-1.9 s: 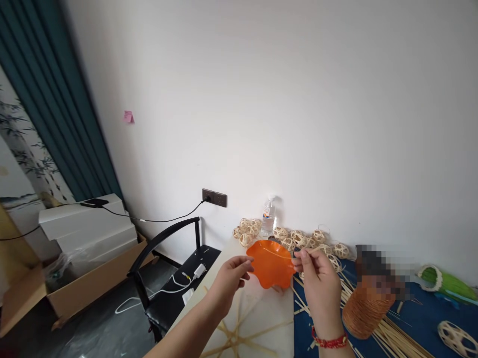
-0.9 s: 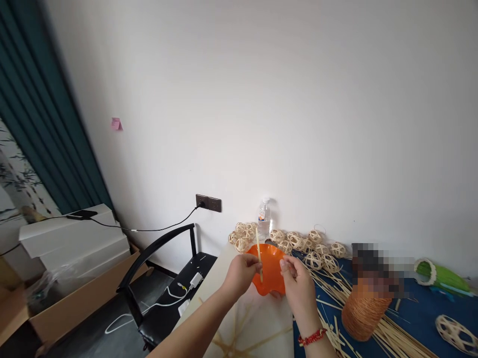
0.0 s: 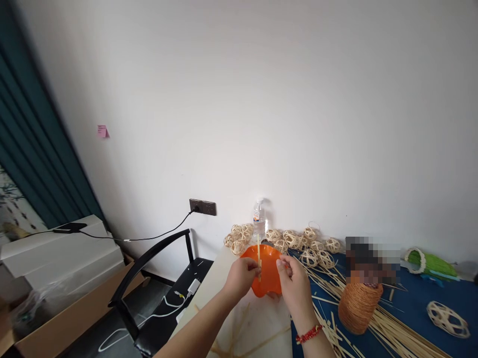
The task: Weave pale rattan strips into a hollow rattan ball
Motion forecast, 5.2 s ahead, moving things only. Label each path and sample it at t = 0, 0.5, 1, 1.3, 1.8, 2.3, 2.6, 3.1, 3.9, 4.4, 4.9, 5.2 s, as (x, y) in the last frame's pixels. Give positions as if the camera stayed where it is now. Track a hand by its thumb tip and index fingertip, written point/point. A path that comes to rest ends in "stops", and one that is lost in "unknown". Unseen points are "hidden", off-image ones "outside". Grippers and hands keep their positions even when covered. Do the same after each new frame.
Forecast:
pale rattan strip: (261, 255) (263, 256) (264, 255) (265, 256) (265, 253) (274, 257) (269, 255) (253, 265) (244, 319) (246, 326) (240, 328) (246, 341)
left hand: (257, 271)/(261, 277) (259, 274)/(263, 278) (259, 274)/(261, 279) (259, 277)/(263, 282) (259, 276)/(261, 281) (264, 274)/(268, 280) (262, 267)/(268, 277) (240, 265)/(245, 276) (220, 327)/(227, 331) (239, 335)/(241, 349) (238, 327)/(238, 333) (245, 346)/(246, 350)
right hand: (280, 258)/(279, 258) (280, 259)/(279, 258) (281, 260)/(279, 258) (280, 259)/(278, 258) (279, 260)/(277, 261) (276, 262)/(275, 262) (276, 261)/(274, 259) (264, 265)/(263, 264) (254, 312)/(272, 301) (258, 324)/(262, 318) (259, 334)/(248, 329) (258, 334)/(245, 335)

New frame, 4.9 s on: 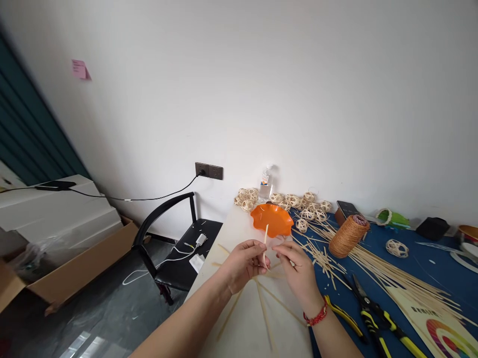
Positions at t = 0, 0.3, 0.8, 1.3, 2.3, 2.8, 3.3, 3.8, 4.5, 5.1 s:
pale rattan strip: (267, 249) (272, 255) (272, 256) (274, 256) (259, 257) (254, 261) (251, 263) (252, 273) (251, 267) (254, 270)
left hand: (269, 245)/(266, 252) (275, 256)/(273, 261) (275, 257)/(277, 264) (277, 260)/(278, 268) (245, 271)/(249, 278) (245, 275)/(249, 284) (238, 253)/(244, 250) (231, 247)/(238, 245) (239, 252)/(245, 255) (250, 269)/(252, 275)
right hand: (281, 252)/(272, 250) (281, 252)/(270, 253) (286, 253)/(271, 255) (287, 252)/(274, 252) (290, 249)/(286, 245) (265, 274)/(260, 281) (263, 280)/(259, 288) (262, 282)/(259, 290) (260, 280)/(257, 290) (260, 278)/(260, 289)

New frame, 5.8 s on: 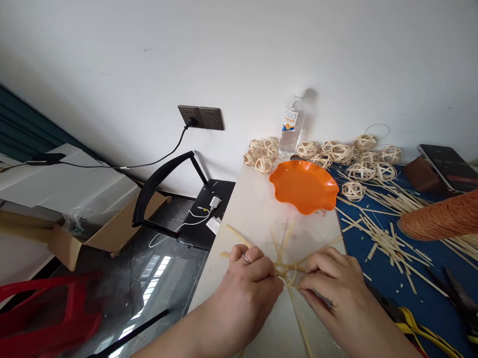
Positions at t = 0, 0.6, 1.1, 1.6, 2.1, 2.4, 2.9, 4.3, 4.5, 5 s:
pale rattan strip: (288, 274) (288, 271) (285, 272) (285, 268) (280, 269) (279, 269) (279, 269) (286, 272) (286, 273) (281, 269)
left hand: (270, 281)/(267, 303) (275, 280)/(278, 298) (271, 277)/(273, 297) (275, 279)/(282, 276) (249, 248)/(261, 244) (250, 248)/(263, 244) (252, 249)/(264, 247) (281, 285)/(291, 295) (281, 283)/(288, 293) (280, 283)/(292, 288)
right hand: (305, 283)/(305, 297) (308, 286)/(308, 299) (296, 283)/(295, 298) (300, 283)/(297, 299) (298, 284)/(294, 296) (298, 284)/(295, 297) (297, 285)/(293, 297) (302, 285)/(291, 294) (304, 284)/(291, 291) (308, 289)/(296, 297)

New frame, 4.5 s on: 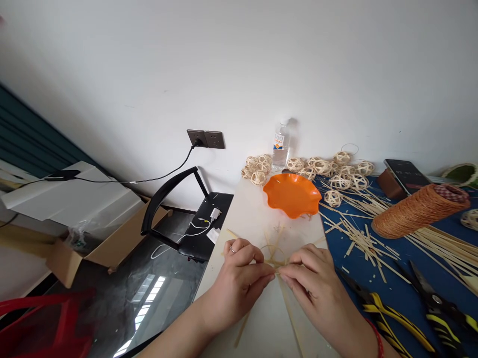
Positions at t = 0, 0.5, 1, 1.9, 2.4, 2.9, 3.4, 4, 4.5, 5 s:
pale rattan strip: (275, 263) (270, 257) (271, 259) (278, 260) (284, 257) (298, 235) (298, 240) (290, 232) (295, 239) (304, 248)
short thin wire: hidden hidden hidden hidden hidden hidden hidden hidden (333, 280) (311, 266)
left hand: (270, 269)/(276, 278) (269, 268)/(279, 272) (271, 269)/(282, 278) (267, 270)/(283, 278) (281, 265)/(284, 276) (296, 244)/(297, 251) (298, 249)/(290, 256) (293, 248)/(285, 251) (296, 255)/(288, 257) (306, 267)/(297, 263)
right hand: (289, 271)/(279, 277) (291, 272)/(282, 279) (288, 276)/(279, 282) (293, 270)/(290, 287) (301, 268)/(294, 279) (389, 239)/(377, 231) (351, 246)/(346, 249) (362, 243)/(351, 247) (340, 284)/(332, 289) (316, 289)/(311, 293)

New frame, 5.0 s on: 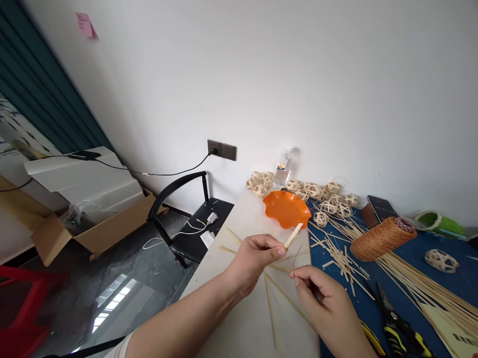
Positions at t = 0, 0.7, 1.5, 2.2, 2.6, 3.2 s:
pale rattan strip: (291, 240) (298, 252) (303, 260) (302, 262) (308, 289) (318, 317)
short thin wire: (294, 262) (296, 268) (296, 278) (298, 286) (308, 282) (304, 296)
left hand: (291, 251)/(284, 252) (293, 258)/(291, 260) (304, 268)/(296, 267) (301, 273)/(289, 274) (310, 298)/(301, 297) (309, 325)/(309, 328)
right hand: (296, 277)/(291, 283) (307, 285)/(297, 287) (321, 301)/(301, 299) (319, 304)/(313, 316) (323, 296)/(322, 312) (304, 278)/(311, 300)

